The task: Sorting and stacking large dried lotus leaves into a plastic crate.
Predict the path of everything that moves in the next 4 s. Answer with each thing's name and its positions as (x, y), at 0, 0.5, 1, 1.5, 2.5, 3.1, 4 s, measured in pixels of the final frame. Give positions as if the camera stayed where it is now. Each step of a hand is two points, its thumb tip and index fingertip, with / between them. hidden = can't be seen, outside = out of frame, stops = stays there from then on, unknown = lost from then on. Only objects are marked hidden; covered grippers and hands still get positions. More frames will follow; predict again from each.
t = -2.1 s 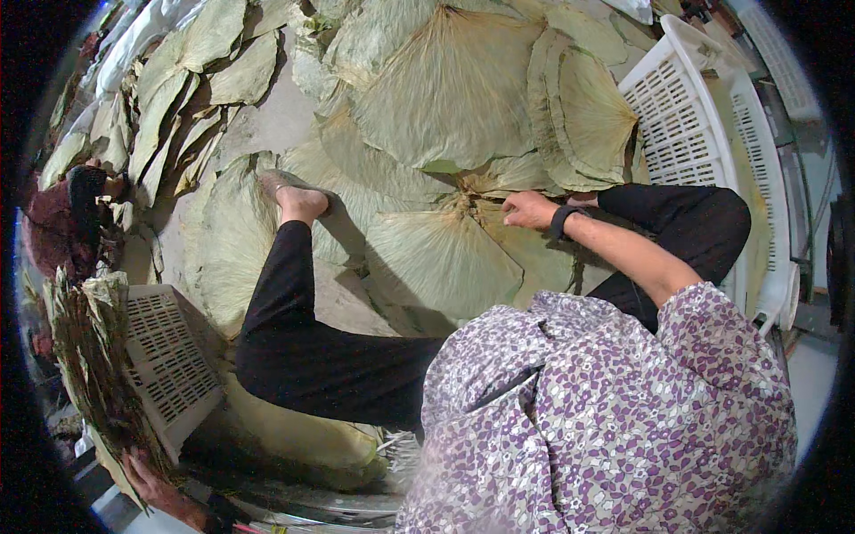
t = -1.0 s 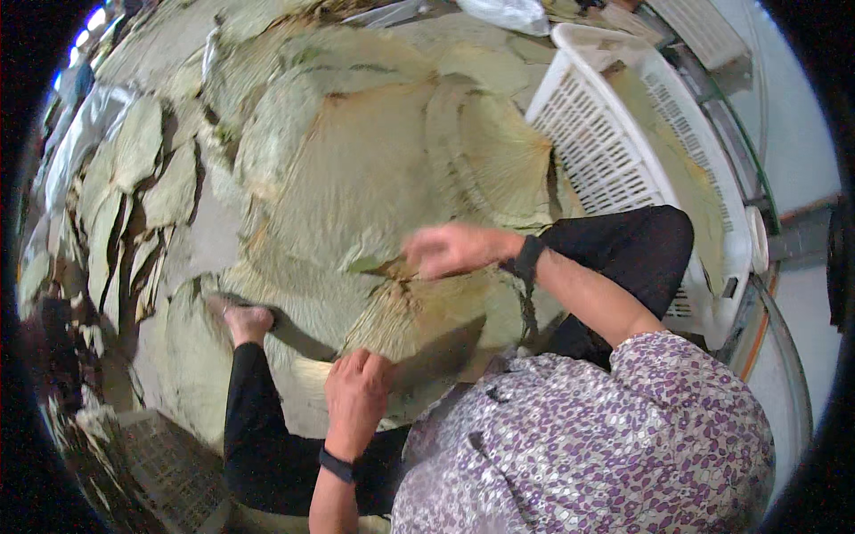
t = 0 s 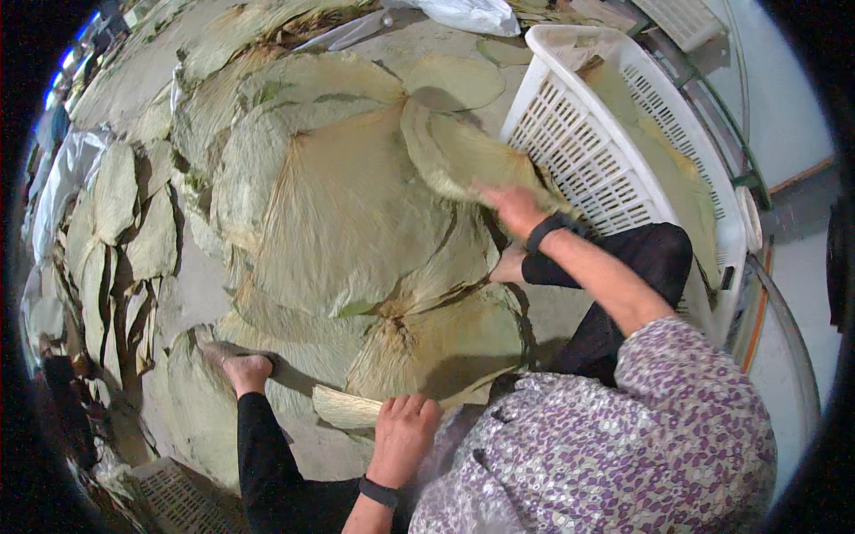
small stack of dried lotus leaves: (478, 158) (509, 183) (498, 190) stops
thick stack of dried lotus leaves: (436, 350) (436, 350) (406, 378) (409, 393) (328, 316) (353, 359) (353, 359)
bundle of folded lotus leaves: (394, 407) (394, 448) (404, 438) (406, 440) (386, 417) (385, 430) (437, 445)
left hand: (433, 416)/(428, 414) (433, 457)/(430, 452) (436, 440)/(434, 435) (442, 444)/(440, 441) (399, 432)/(400, 425) (402, 439)/(402, 432) (440, 407)/(439, 389)
right hand: (499, 199)/(472, 183) (531, 231)/(527, 221) (403, 339)/(379, 329) (438, 366)/(423, 360) (377, 215)/(358, 161) (484, 21)/(473, 2) (314, 315)/(305, 318)

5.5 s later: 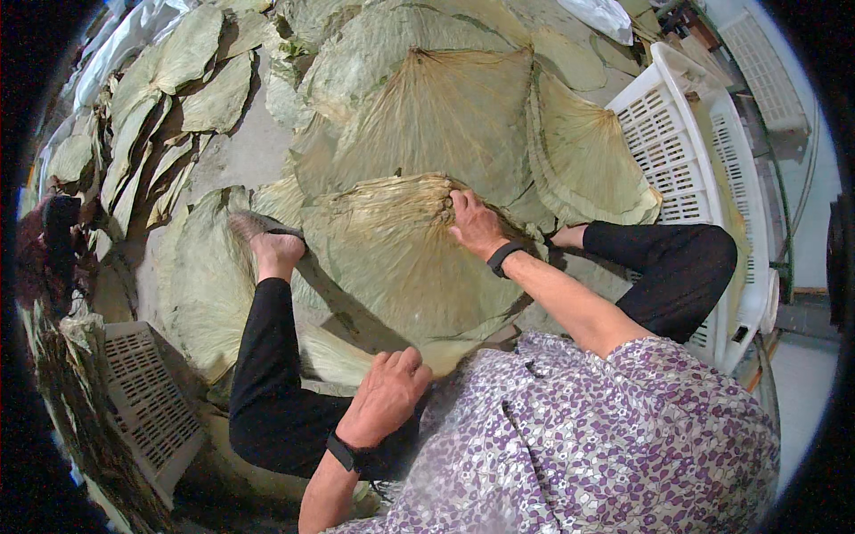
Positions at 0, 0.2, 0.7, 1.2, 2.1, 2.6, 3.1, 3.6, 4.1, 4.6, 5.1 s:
bundle of folded lotus leaves: (401, 360) (428, 350) (431, 382) (428, 353) (420, 337) (427, 358) (418, 326) (440, 358) (433, 366) (445, 373) (448, 361)
pale fan-shaped lotus leaf: hidden hidden hidden hidden hidden hidden hidden hidden (429, 270) (433, 294) (473, 241)
yellowish folded lotus leaf: (407, 267) (409, 264) (430, 313) (404, 284) (413, 314) (435, 261) (422, 263) (436, 276) (430, 330) hidden hidden
left hand: (424, 386)/(422, 380) (443, 396)/(450, 388) (453, 396)/(452, 393) (437, 338)/(441, 327) (439, 333)/(441, 316) (441, 358)/(444, 349) (417, 322)/(418, 314) (449, 380)/(450, 374) (443, 362)/(444, 352) (451, 381)/(452, 377) (453, 388)/(457, 383)
right hand: (453, 230)/(455, 196) (455, 229)/(456, 197) (461, 283)/(457, 271) (464, 262)/(457, 262) (446, 295)/(435, 303) (475, 201)/(485, 204) (459, 223)/(462, 207) (473, 226)/(467, 212) (468, 305)/(462, 300) (469, 247)/(453, 232) (530, 195)/(531, 175)

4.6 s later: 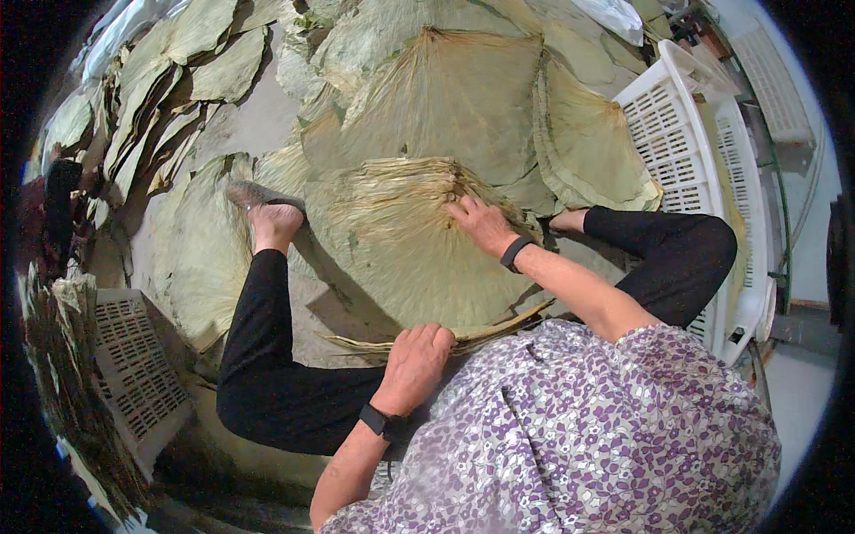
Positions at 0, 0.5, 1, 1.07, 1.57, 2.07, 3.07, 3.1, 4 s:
bundle of folded lotus leaves: (434, 340) (438, 326) (433, 322) (431, 322) (426, 328) (426, 328) (428, 332) (430, 330) (420, 314)
pale fan-shaped lotus leaf: (427, 264) (469, 212) (601, 145) stops
yellowish folded lotus leaf: hidden hidden (424, 244) (424, 244) (421, 264) (429, 265) hidden hidden hidden
yellowish folded lotus leaf: hidden hidden hidden hidden hidden hidden (425, 270) (427, 268) (413, 301)
left hand: (441, 349)/(442, 345) (442, 356)/(446, 350) (432, 351)/(436, 346) (433, 355)/(439, 347) (431, 347)/(437, 335) (427, 337)/(426, 332) (434, 344)/(438, 331) (432, 343)/(437, 329) (421, 327)/(424, 315)
right hand: (466, 222)/(451, 205) (528, 173)/(531, 153) (528, 164)/(518, 146) (492, 200)/(486, 182) (463, 234)/(461, 223) (475, 218)/(470, 212) (455, 230)/(451, 217) (454, 234)/(450, 220) (443, 300)/(444, 312)

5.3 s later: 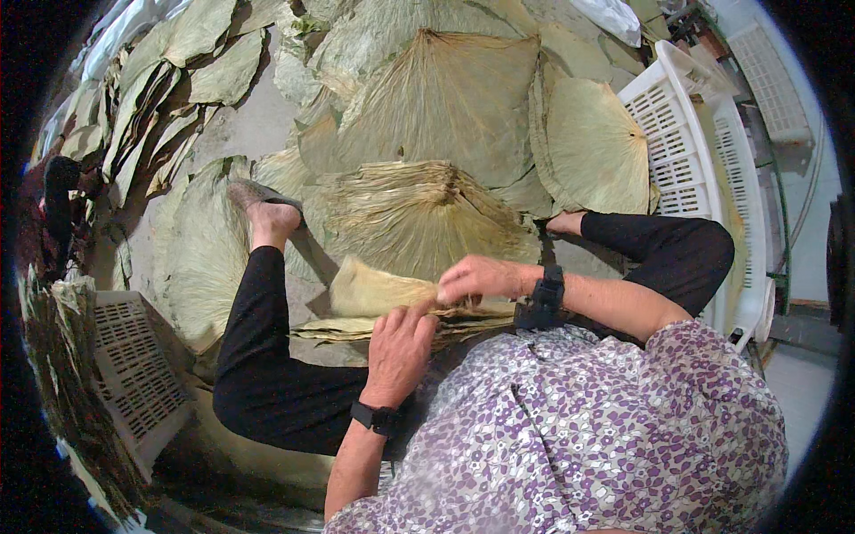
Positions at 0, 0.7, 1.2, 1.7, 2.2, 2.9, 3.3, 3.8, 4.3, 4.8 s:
bundle of folded lotus leaves: (412, 326) (416, 321) (422, 350) (420, 333) (418, 327) (417, 318) (429, 322) (425, 324) (440, 322) (439, 322)
yellowish folded lotus leaf: (401, 291) (410, 309) hidden hidden hidden hidden hidden hidden hidden hidden
yellowish folded lotus leaf: hidden (433, 251) (433, 251) (425, 247) (412, 296) hidden hidden hidden hidden hidden
yellowish folded lotus leaf: hidden hidden hidden hidden hidden (433, 232) (438, 246) (425, 315) hidden hidden
left hand: (424, 338)/(428, 324) (425, 331)/(429, 317) (435, 349)/(442, 333) (433, 349)/(437, 341) (421, 331)/(426, 319) (415, 329)/(418, 316) (426, 332)/(429, 325) (429, 332)/(435, 320) (427, 341)/(437, 328) (426, 342)/(438, 331)
right hand: (439, 295)/(445, 301) (445, 310)/(436, 304) (457, 328)/(450, 330) (455, 210)/(445, 190) (451, 302)/(445, 305) (452, 315)/(432, 293) (471, 197)/(468, 184) (466, 316)/(455, 313) (590, 142)/(580, 131) (581, 146)/(570, 135)

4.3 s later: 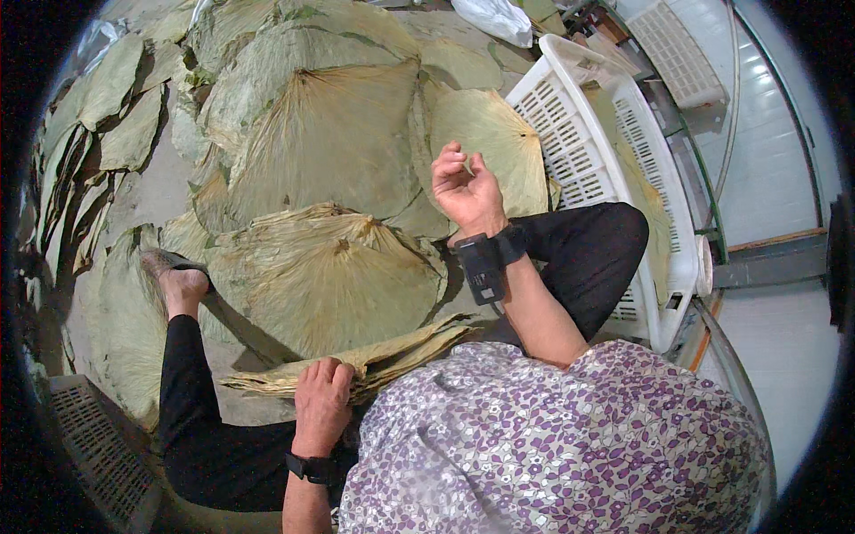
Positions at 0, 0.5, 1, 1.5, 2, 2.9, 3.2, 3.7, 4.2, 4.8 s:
bundle of folded lotus leaves: (350, 368) (348, 369) (350, 369) (344, 374) (338, 372) (324, 375) (324, 374) (343, 371) (346, 372) hidden
pale fan-shaped lotus leaf: hidden hidden hidden hidden hidden (296, 334) (296, 332) (354, 272) (482, 152) (482, 152)
yellowish folded lotus leaf: (341, 294) (341, 294) (341, 294) (328, 299) (321, 318) hidden hidden hidden hidden hidden
left hand: (343, 389)/(348, 375) (341, 391)/(349, 378) (345, 397)/(355, 379) (351, 397)/(359, 383) (341, 384)/(343, 370) (332, 381)/(336, 359) (336, 382)/(341, 363) (358, 386)/(360, 370) (345, 385)/(351, 370) (317, 354)/(318, 329)
right hand: (473, 152)/(457, 143) (465, 159)/(447, 150) (460, 160)/(439, 149) (358, 268)/(338, 247) (352, 294)/(343, 291) (355, 354)/(337, 338) (333, 336)/(343, 344) (381, 234)/(384, 233) (433, 260)/(404, 235) (748, 434)/(756, 432)

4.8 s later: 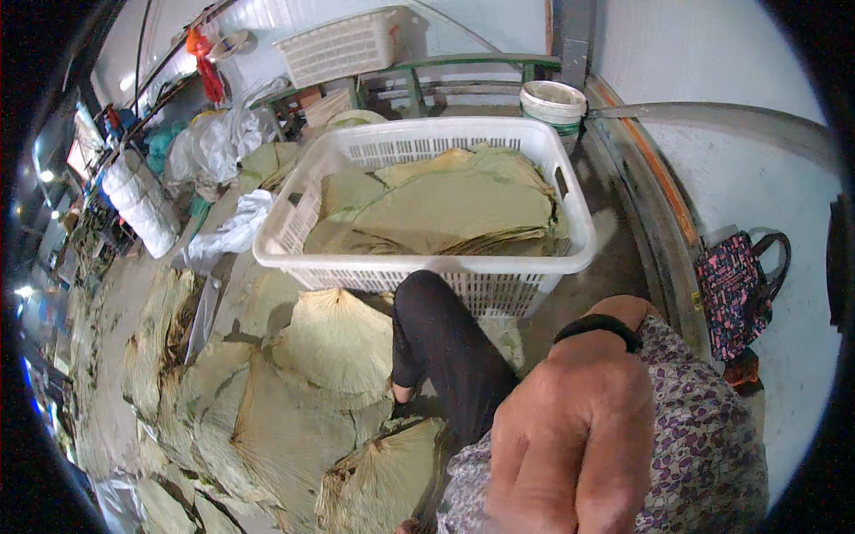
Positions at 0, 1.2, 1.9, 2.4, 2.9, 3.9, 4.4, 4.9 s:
thick stack of dried lotus leaves: (381, 481) (381, 481) (381, 481) (381, 481) (381, 481) (381, 481) (380, 492) (365, 520)
pale fan-shaped lotus leaf: (390, 483) (390, 483) (403, 470) (318, 341) (330, 344) hidden hidden hidden
lotus leaf with green patch: hidden hidden hidden (371, 499) (389, 496) (331, 346) stops
left hand: (422, 525)/(407, 514) (426, 522)/(409, 510) (438, 525)/(424, 513) (445, 528)/(436, 519) (444, 525)/(432, 516) (443, 527)/(436, 519) (443, 527)/(431, 514) (445, 533)/(434, 523)
right hand: (616, 485)/(581, 522) (297, 368)/(282, 347) (389, 424)/(378, 417) (313, 295)/(305, 285) (397, 458)/(374, 462) (374, 440)/(372, 435) (390, 463)/(376, 453) (347, 441)/(327, 429)

